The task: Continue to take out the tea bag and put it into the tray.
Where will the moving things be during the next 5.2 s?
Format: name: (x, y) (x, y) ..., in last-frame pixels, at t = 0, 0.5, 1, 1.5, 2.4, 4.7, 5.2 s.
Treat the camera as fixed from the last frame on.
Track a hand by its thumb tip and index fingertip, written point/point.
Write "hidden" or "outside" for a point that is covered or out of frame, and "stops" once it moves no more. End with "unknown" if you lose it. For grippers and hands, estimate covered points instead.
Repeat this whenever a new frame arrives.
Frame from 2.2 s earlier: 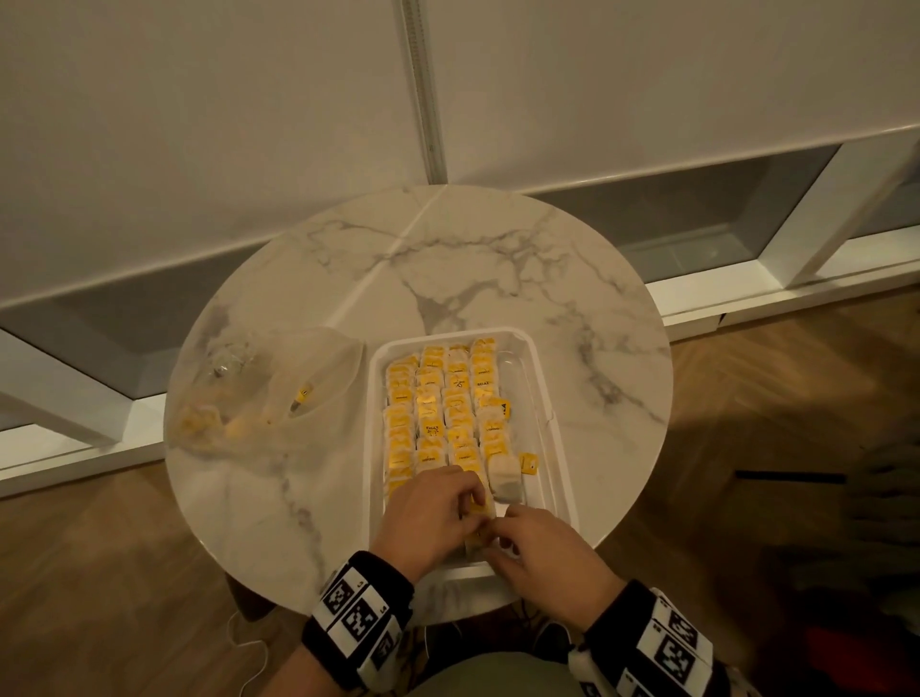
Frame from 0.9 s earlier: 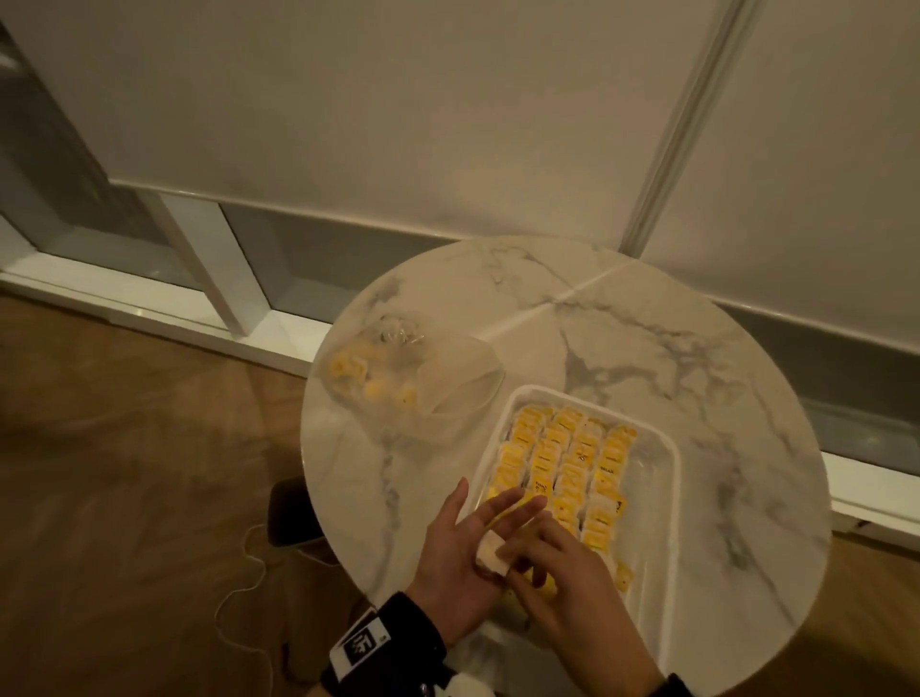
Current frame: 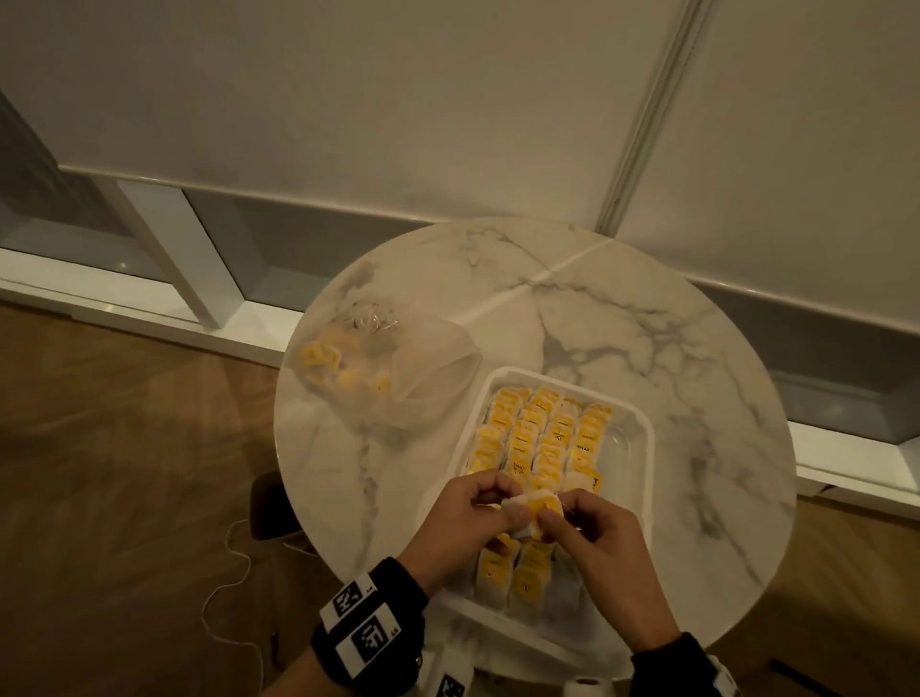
translucent plastic bag: (384, 365) (384, 365) (384, 365) (384, 365) (384, 365) (368, 360) (399, 342)
tea bag with yellow tag: (536, 510) (600, 558) (579, 568) (576, 554) hidden hidden hidden
left hand: (527, 511)/(521, 503) (602, 553)/(600, 553) (575, 563)/(576, 562) (573, 545)/(563, 536) (581, 588)/(577, 585) (293, 353)/(294, 345) (347, 353)/(330, 330)
right hand: (542, 511)/(537, 519) (598, 556)/(595, 562) (626, 607)/(609, 600) (624, 626)/(607, 613) (619, 629)/(603, 624) unknown

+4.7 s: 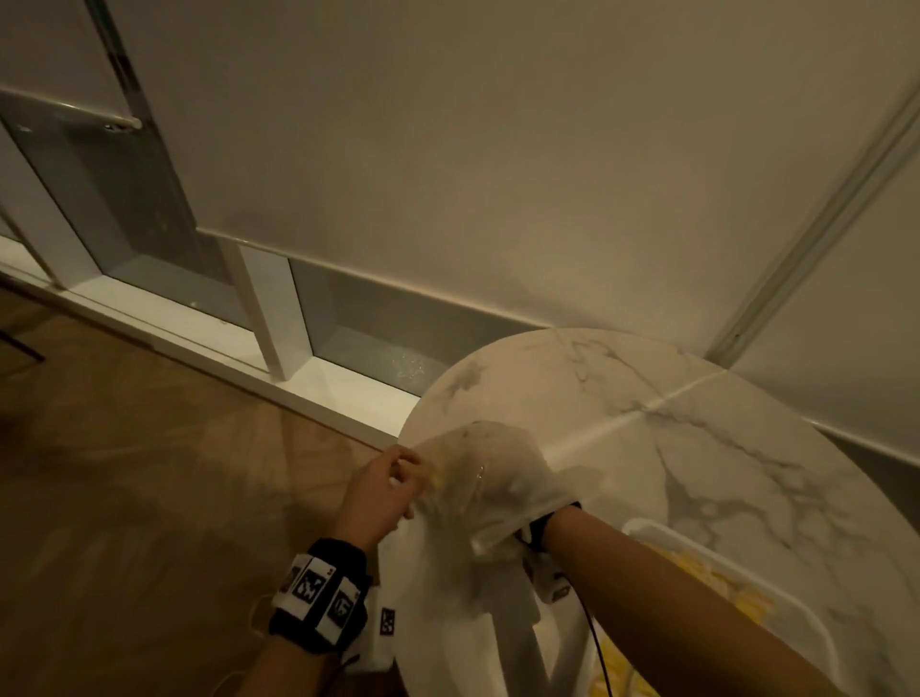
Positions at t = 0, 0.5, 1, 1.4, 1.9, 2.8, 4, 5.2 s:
translucent plastic bag: (486, 481) (511, 460) (505, 461) (512, 489) (520, 515) stops
bunch of tea bags: hidden (528, 497) (539, 501) (613, 582) (599, 669) outside outside outside
left hand: (424, 471)/(425, 463) (467, 472)/(446, 438) (474, 467)/(448, 437) (455, 454)/(442, 433) (512, 626)/(536, 680) (698, 690)/outside outside outside

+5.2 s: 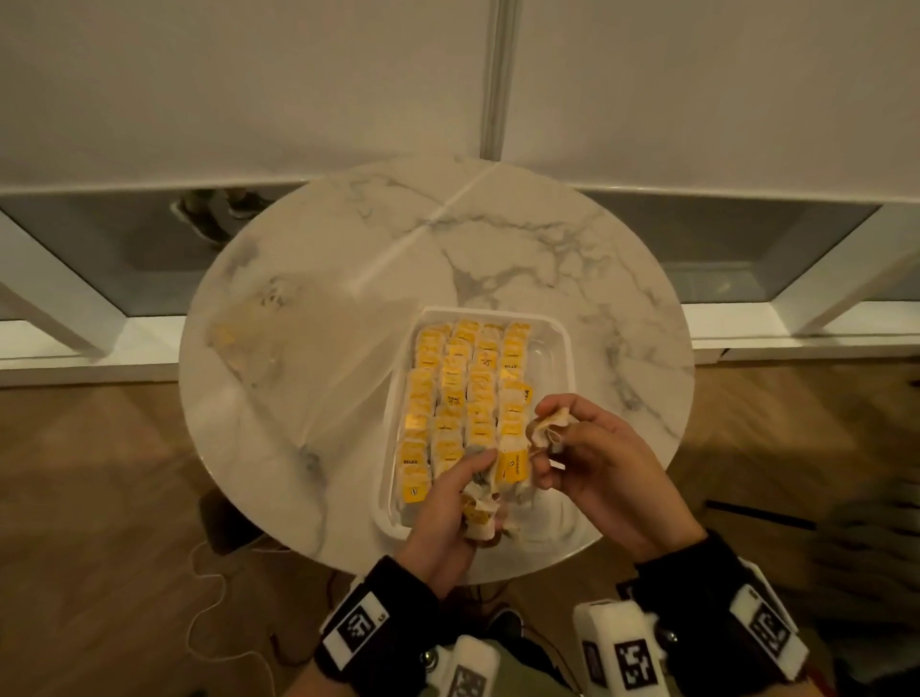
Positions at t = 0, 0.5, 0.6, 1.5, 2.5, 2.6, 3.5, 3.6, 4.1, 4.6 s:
bunch of tea bags: (480, 510) (484, 481) (484, 481) (488, 476) (477, 507) (481, 508) (427, 494) (425, 496) (419, 495) (425, 501)
tea bag with yellow tag: (551, 427) (582, 424) (587, 428) (584, 395) (523, 465) (518, 469) (536, 493) (531, 492) (510, 494) (511, 485)
left hand: (499, 452)/(513, 459) (530, 461)/(511, 455) (529, 465)/(509, 456) (535, 474)/(530, 469) (513, 477)/(506, 500) (521, 474)/(510, 499) (454, 476)/(454, 491) stops
right hand: (549, 436)/(533, 414) (578, 431)/(582, 415) (564, 442)/(578, 418) (562, 397)/(558, 402) (541, 460)/(511, 446) (530, 470)/(506, 449) (538, 477)/(531, 475) (529, 484)/(531, 482) (518, 486)/(512, 485) (515, 464)/(511, 458)

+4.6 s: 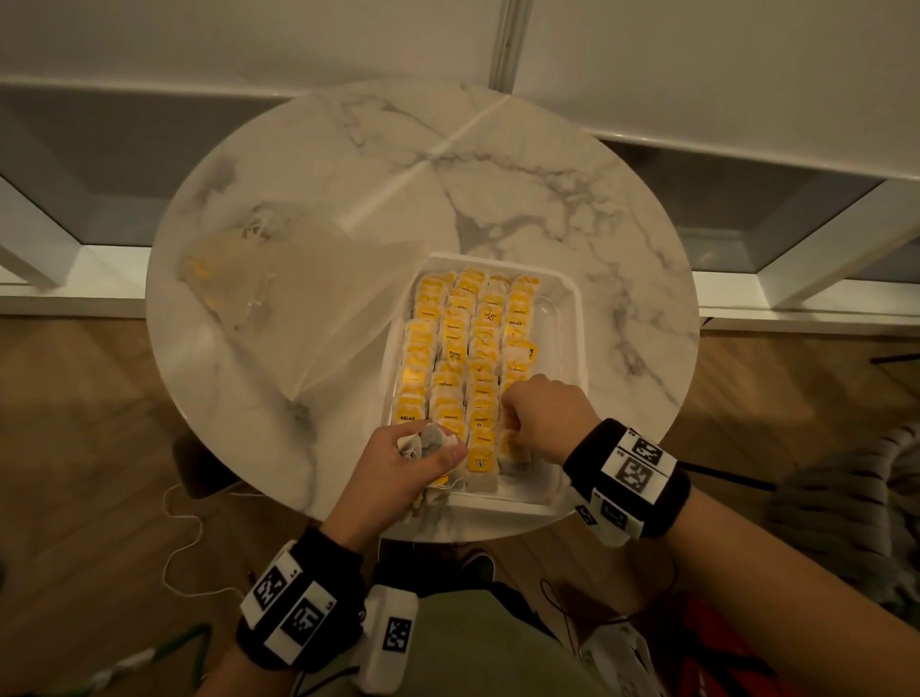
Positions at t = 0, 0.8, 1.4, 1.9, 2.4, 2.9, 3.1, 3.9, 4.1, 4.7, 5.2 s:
bunch of tea bags: (427, 460) (421, 458) (455, 459) (491, 455) (491, 450) (487, 441) (483, 442) (415, 445) (415, 448) (416, 450) (380, 442)
tea bag with yellow tag: hidden hidden hidden hidden (502, 410) (521, 390) (539, 371) (534, 445) (522, 475) (511, 469) (514, 467)
left hand: (459, 443)/(461, 452) (451, 442)/(452, 451) (487, 426)/(490, 439) (502, 402)/(523, 413) (496, 377)/(523, 388) (493, 373)/(524, 389) (494, 376)/(515, 402) (421, 396)/(445, 414) (422, 397)/(444, 415) (422, 401)/(444, 420) (386, 398)/(410, 410)
right hand: (518, 424)/(513, 418) (517, 450)/(501, 447) (481, 455)/(482, 472) (519, 421)/(512, 444) (509, 408)/(506, 404) (534, 392)/(541, 399) (560, 375)/(568, 378) (549, 442)/(561, 438) (533, 472)/(541, 469) (528, 444)/(517, 452) (501, 493)/(500, 499)

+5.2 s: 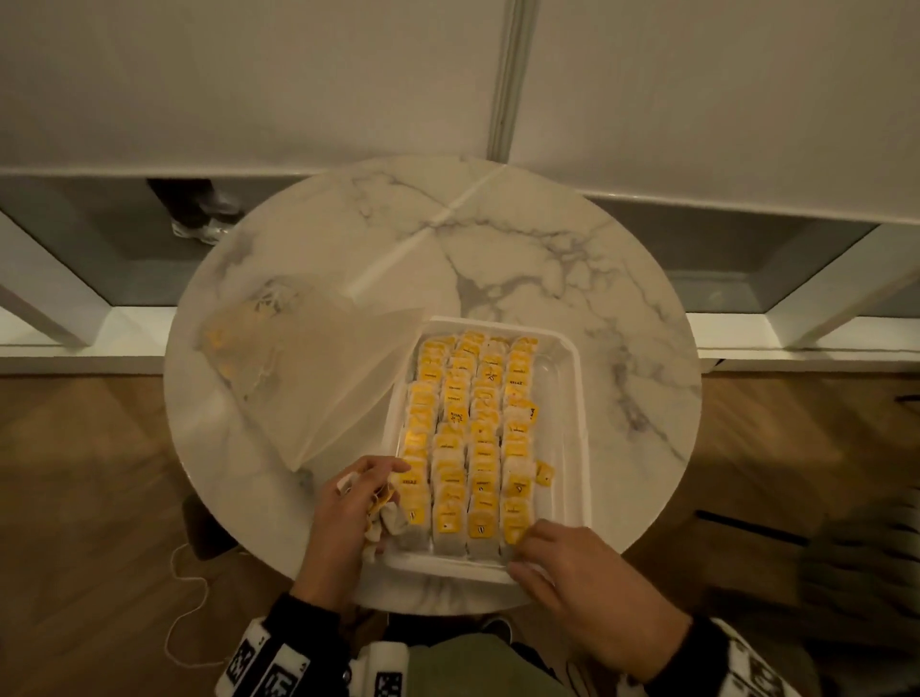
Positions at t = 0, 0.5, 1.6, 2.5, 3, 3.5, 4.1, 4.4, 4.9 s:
bunch of tea bags: (379, 512) (404, 538) (460, 518) (509, 456) (518, 445) (461, 444) (459, 431) (467, 433) (493, 447)
tea bag with yellow tag: hidden hidden (482, 492) (563, 428) (567, 403) (539, 353) (531, 342) (534, 343) (540, 344)
left hand: (386, 466)/(409, 477) (415, 488)/(433, 508) (468, 472)/(491, 471) (548, 426)/(549, 440) (553, 402)/(558, 424) (479, 399)/(497, 405) (462, 381)/(495, 398) (452, 371)/(505, 399) (494, 369)/(546, 408)
right hand: (500, 566)/(502, 569) (514, 571)/(512, 558) (481, 502)/(480, 484) (580, 413)/(581, 423) (572, 401)/(571, 395) (536, 348)/(539, 342) (535, 330)/(540, 325) (518, 343)/(533, 337) (504, 419)/(496, 408)

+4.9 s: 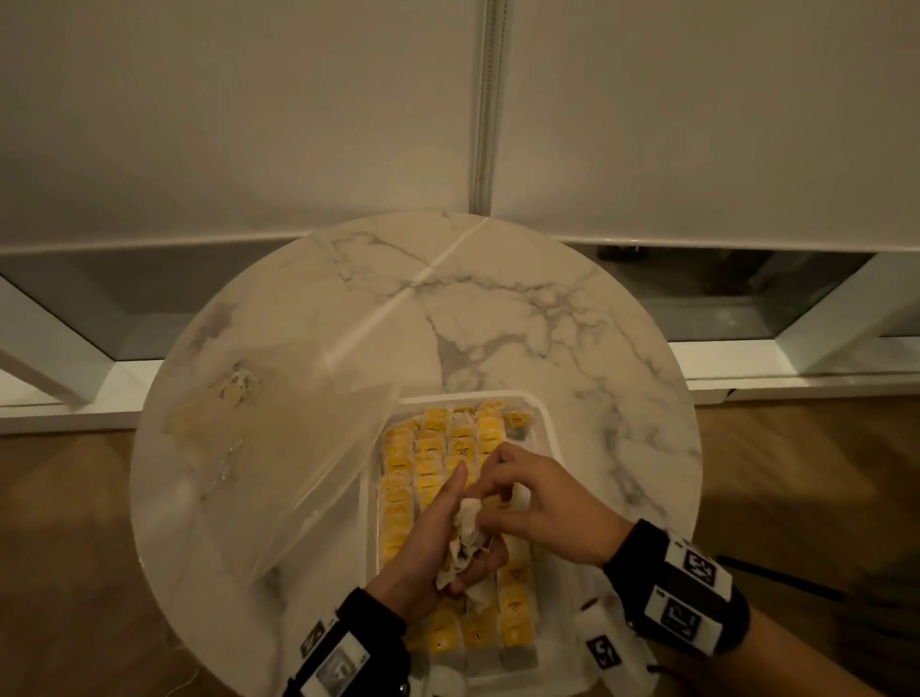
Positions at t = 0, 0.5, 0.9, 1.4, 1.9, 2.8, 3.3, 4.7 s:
bunch of tea bags: (464, 550) (474, 514) (467, 512) hidden hidden hidden hidden hidden
tea bag with yellow tag: (470, 514) (510, 495) (506, 498) (504, 501) (527, 512) (510, 476) (522, 476) (510, 426)
left hand: (463, 462)/(524, 498) (515, 510)/(508, 494) (495, 502)/(494, 488) (490, 509)/(486, 504) (511, 506)/(508, 489) (496, 475)/(498, 468) (518, 470)/(519, 471) (441, 496)/(443, 502)
right hand: (475, 519)/(466, 506) (517, 497)/(519, 480) (518, 488)/(511, 486) (522, 504)/(521, 493) (521, 497)/(518, 498) (527, 496)/(521, 487) (521, 487)/(527, 481) (521, 413)/(524, 416)

